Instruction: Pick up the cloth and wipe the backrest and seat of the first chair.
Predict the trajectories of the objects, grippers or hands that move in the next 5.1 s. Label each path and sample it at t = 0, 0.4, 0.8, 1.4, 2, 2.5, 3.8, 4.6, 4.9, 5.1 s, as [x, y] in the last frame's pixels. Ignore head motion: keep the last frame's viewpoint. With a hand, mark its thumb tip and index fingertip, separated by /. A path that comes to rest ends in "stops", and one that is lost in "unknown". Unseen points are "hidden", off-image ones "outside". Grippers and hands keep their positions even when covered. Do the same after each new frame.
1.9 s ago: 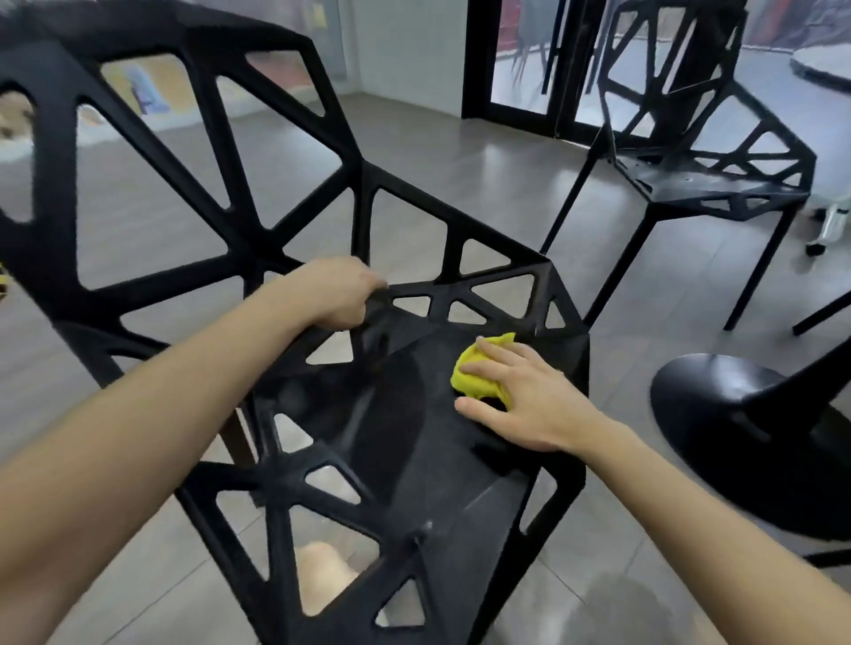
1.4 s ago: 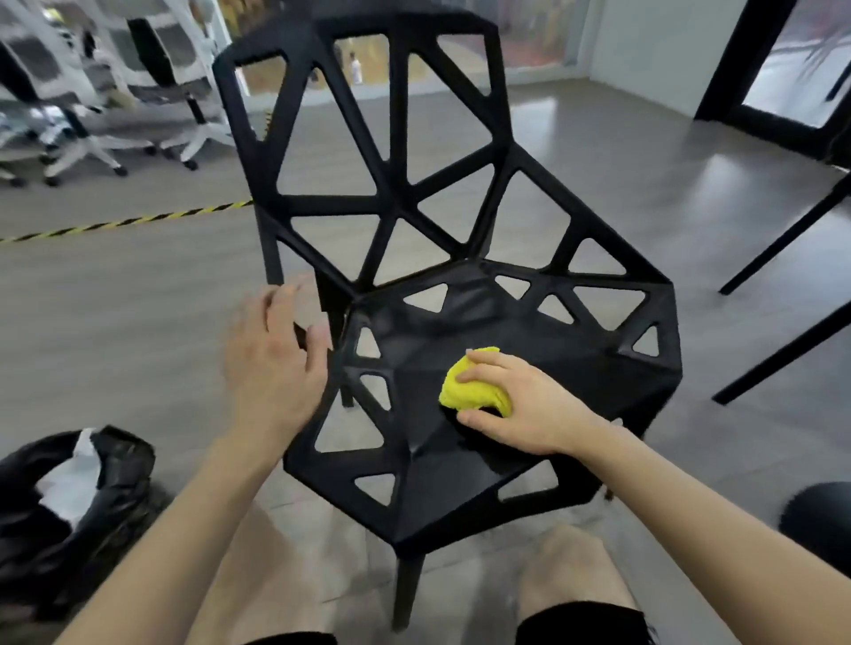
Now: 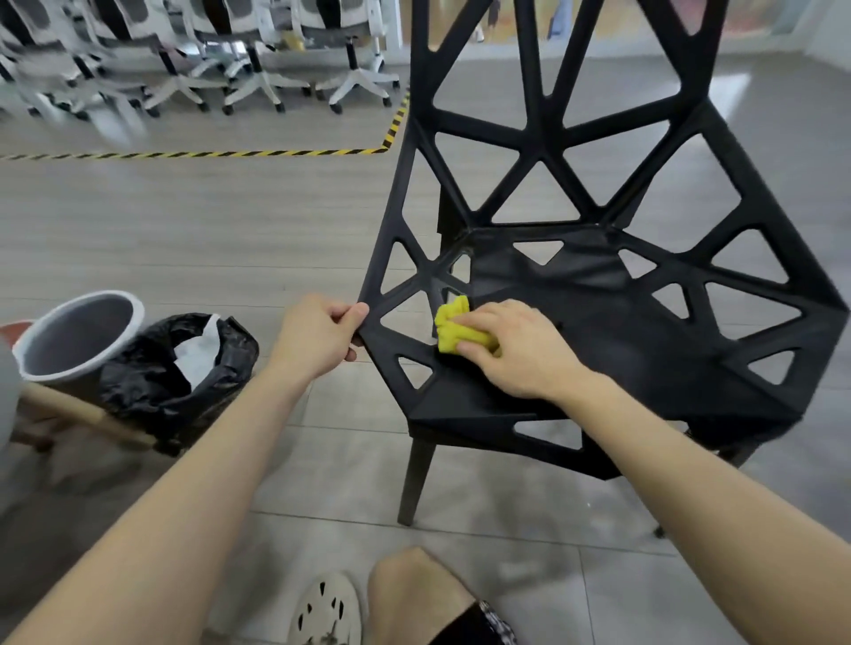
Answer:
yellow cleaning cloth: [460, 327] [457, 380] [463, 295] [440, 229] [458, 191] [387, 278] [437, 366] [532, 409] [444, 404] [547, 404]
black geometric lattice chair: [572, 266] [576, 277] [575, 271] [569, 266] [567, 267] [569, 261] [575, 266] [577, 282] stops
left hand: [360, 304]/[371, 328] [355, 340]/[369, 357] [362, 335]/[376, 294] [360, 344]/[365, 291] [360, 343]/[364, 337] [360, 341]/[358, 352] [355, 343]/[361, 305] [371, 366]/[397, 381] [383, 370]/[399, 382] [387, 370]/[403, 382]
right hand: [459, 343]/[457, 322] [452, 421]/[433, 389] [462, 283]/[461, 258] [458, 213]/[454, 181] [475, 178]/[482, 149] [417, 316]/[379, 281] [427, 409]/[407, 359] [493, 462]/[489, 431] [441, 448]/[430, 389] [507, 429]/[523, 382]

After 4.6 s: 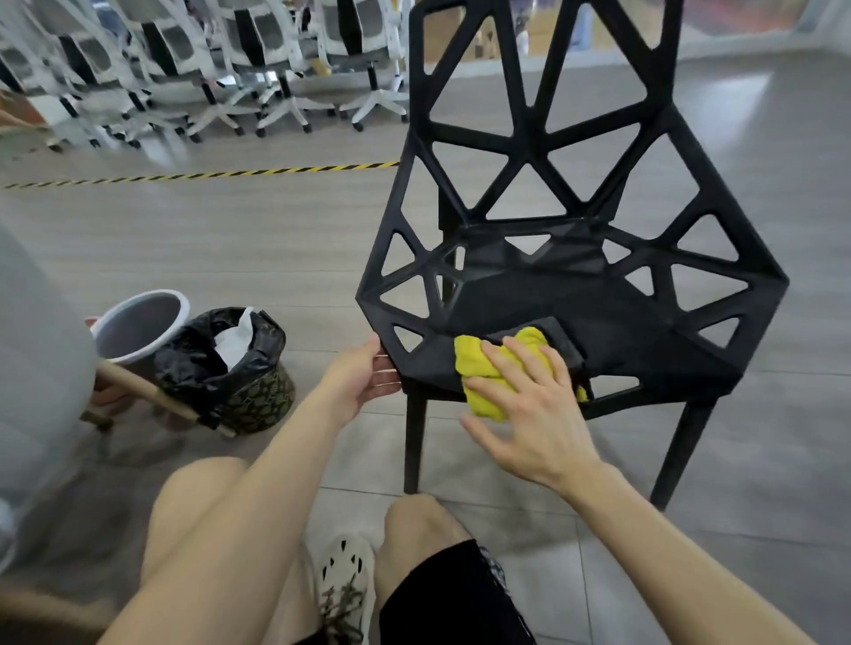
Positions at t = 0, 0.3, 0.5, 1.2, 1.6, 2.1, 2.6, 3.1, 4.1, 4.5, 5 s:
yellow cleaning cloth: [508, 367] [434, 365] [522, 364] [493, 366] [662, 370] [716, 336] [644, 334] [493, 286] [463, 339] [486, 364] [512, 380]
left hand: [377, 339]/[399, 352] [387, 342]/[401, 354] [390, 342]/[404, 353] [377, 348]/[381, 352] [524, 411]/[519, 391] [528, 403]/[513, 392] [531, 405]/[516, 392] [358, 317]/[344, 305] [376, 331]/[370, 359] [354, 288]/[370, 310] [375, 288]/[378, 319]
right hand: [474, 411]/[473, 388] [431, 401]/[423, 352] [487, 384]/[503, 348] [461, 388]/[472, 348] [631, 380]/[674, 353] [683, 339]/[725, 319] [632, 340]/[642, 321] [496, 286]/[501, 274] [455, 372]/[464, 341] [501, 398]/[480, 354] [524, 412]/[502, 373]

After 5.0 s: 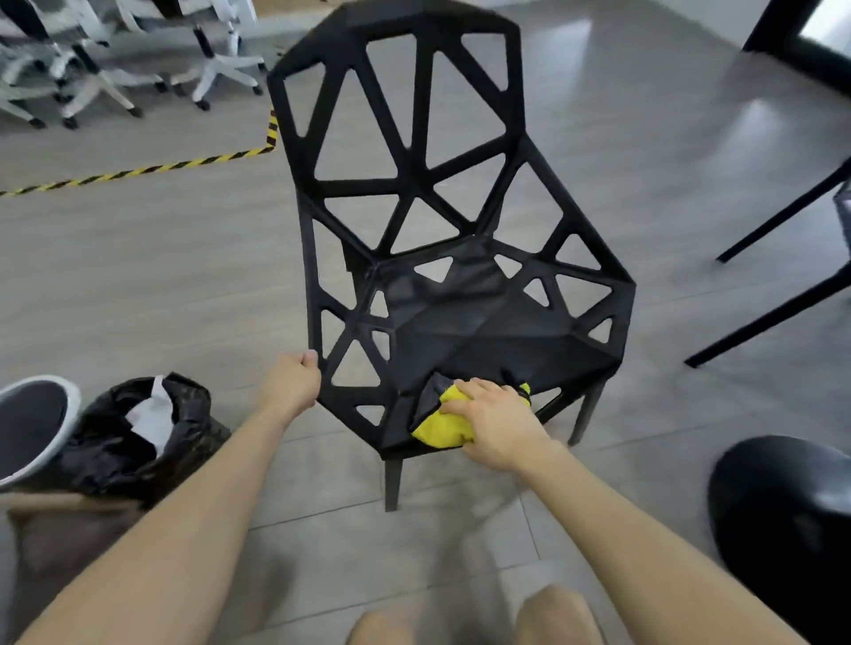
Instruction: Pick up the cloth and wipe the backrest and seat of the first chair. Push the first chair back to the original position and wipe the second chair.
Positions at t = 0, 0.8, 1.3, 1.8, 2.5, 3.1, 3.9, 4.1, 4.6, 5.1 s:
yellow cleaning cloth: [449, 414] [597, 309] [520, 182] [539, 206] [650, 436] [489, 276] [715, 608] outside hidden hidden
black geometric lattice chair: [445, 279] [522, 238] [488, 224] [485, 217] [512, 241] [491, 226] [604, 326] [600, 379] stops
left hand: [306, 353]/[317, 380] [320, 245]/[327, 269] [380, 38]/[389, 69] [386, 67]/[388, 97] [401, 69]/[408, 85] [408, 67]/[403, 104] [460, 173]/[449, 221] [628, 230]/[654, 169] unknown
right hand: [465, 440]/[440, 408] [628, 330]/[595, 309] [518, 187]/[523, 189] [525, 211]/[543, 220] [636, 479]/[652, 446] [460, 285]/[499, 284] outside/[719, 600] unknown

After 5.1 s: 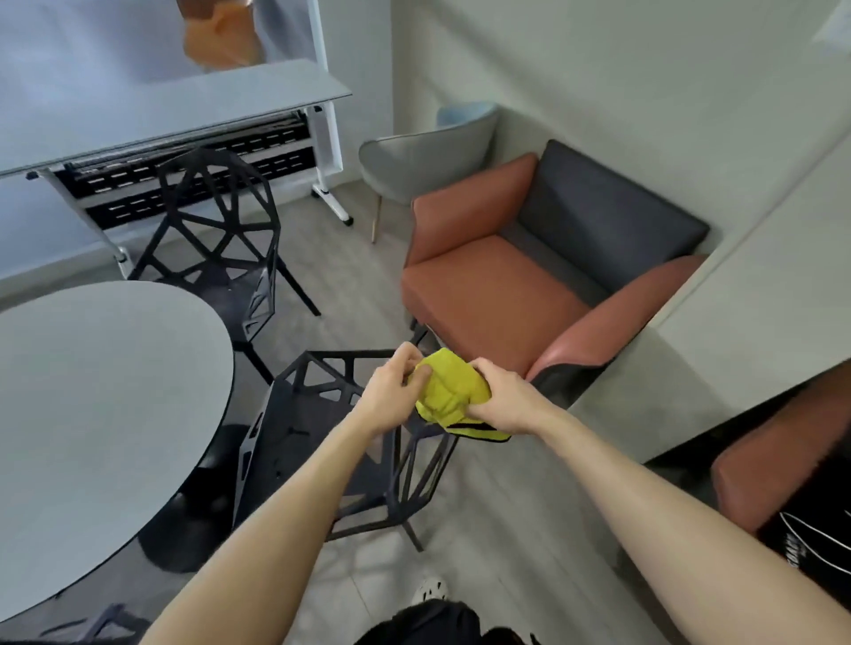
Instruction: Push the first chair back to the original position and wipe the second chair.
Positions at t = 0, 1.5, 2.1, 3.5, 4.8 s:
yellow cleaning cloth: [455, 392] [271, 324] [350, 388] [400, 500] [438, 447]
black geometric lattice chair: [346, 446] [346, 446] [363, 451] stops
left hand: [427, 366]/[420, 374] [259, 334]/[240, 332] [443, 383]/[433, 387] [458, 470]/[446, 477] [454, 471]/[444, 466]
right hand: [463, 414]/[464, 378] [258, 319]/[265, 319] [346, 385]/[340, 395] [410, 493]/[392, 519] [443, 415]/[451, 444]

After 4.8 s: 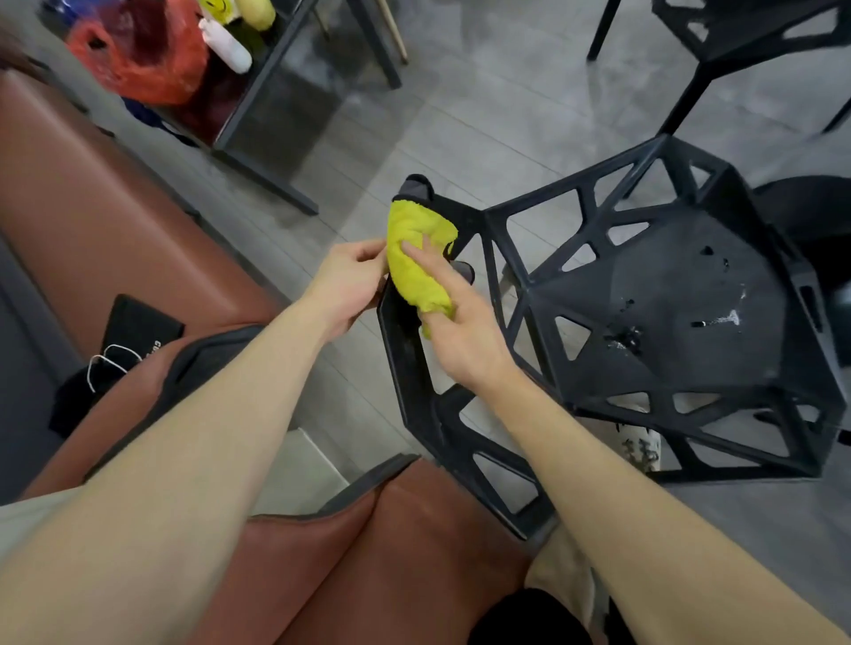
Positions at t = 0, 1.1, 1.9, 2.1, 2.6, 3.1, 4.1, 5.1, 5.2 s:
yellow cleaning cloth: [420, 253] [424, 349] [470, 325] [515, 282] [504, 259] [499, 346] [498, 372] [489, 428] [442, 393]
black geometric lattice chair: [592, 339] [596, 338] [606, 333] [616, 329] [602, 323] [600, 322] [590, 327] stops
left hand: [402, 250]/[418, 251] [396, 248]/[408, 246] [386, 240]/[410, 242] [385, 241]/[405, 245] [380, 246]/[402, 252] [380, 249]/[400, 250] [381, 248]/[401, 248] stops
right hand: [433, 323]/[398, 258] [483, 402]/[414, 346] [494, 380]/[458, 316] [540, 282]/[529, 253] [507, 303]/[496, 250] [518, 399]/[487, 339] [515, 410]/[487, 349] [522, 470]/[472, 400] [479, 471]/[418, 401]

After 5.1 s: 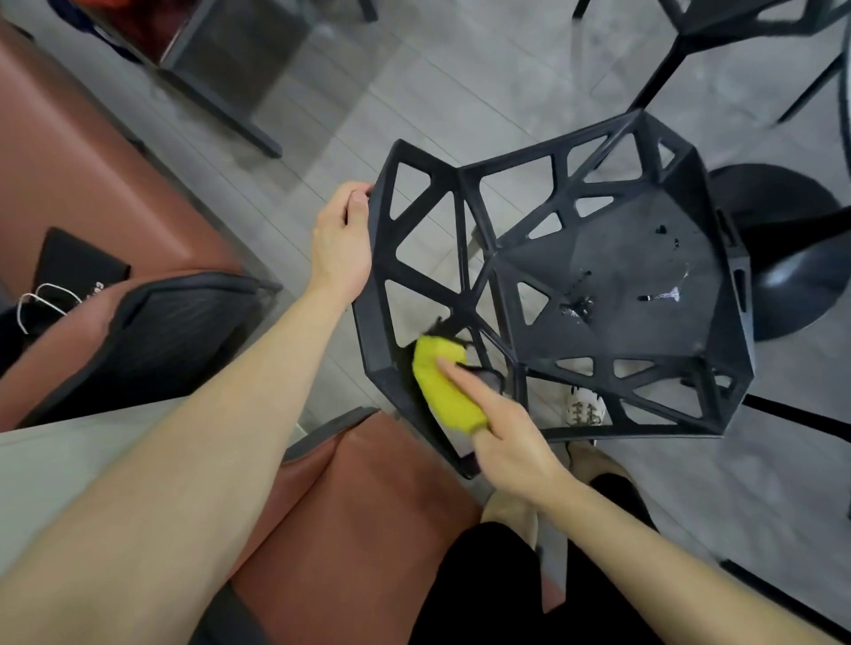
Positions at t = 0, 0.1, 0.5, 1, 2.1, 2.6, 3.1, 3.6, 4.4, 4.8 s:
yellow cleaning cloth: [447, 382] [404, 347] [432, 408] [398, 367] [566, 449] [443, 396] [512, 398] [489, 413] [521, 439] [524, 442]
black geometric lattice chair: [548, 295] [547, 298] [545, 299] [539, 309] [557, 319] [564, 317] [559, 310] [556, 307] [560, 308] [565, 311]
left hand: [353, 198]/[377, 201] [353, 199]/[378, 201] [356, 204]/[367, 224] [360, 245]/[365, 211] stops
right hand: [474, 420]/[433, 354] [435, 420]/[381, 354] [407, 462]/[417, 382] [371, 404]/[406, 334] [553, 466]/[574, 416] [461, 425]/[422, 391] [518, 415]/[490, 389] [510, 450]/[479, 410] [534, 477]/[512, 430] [532, 471]/[506, 436]

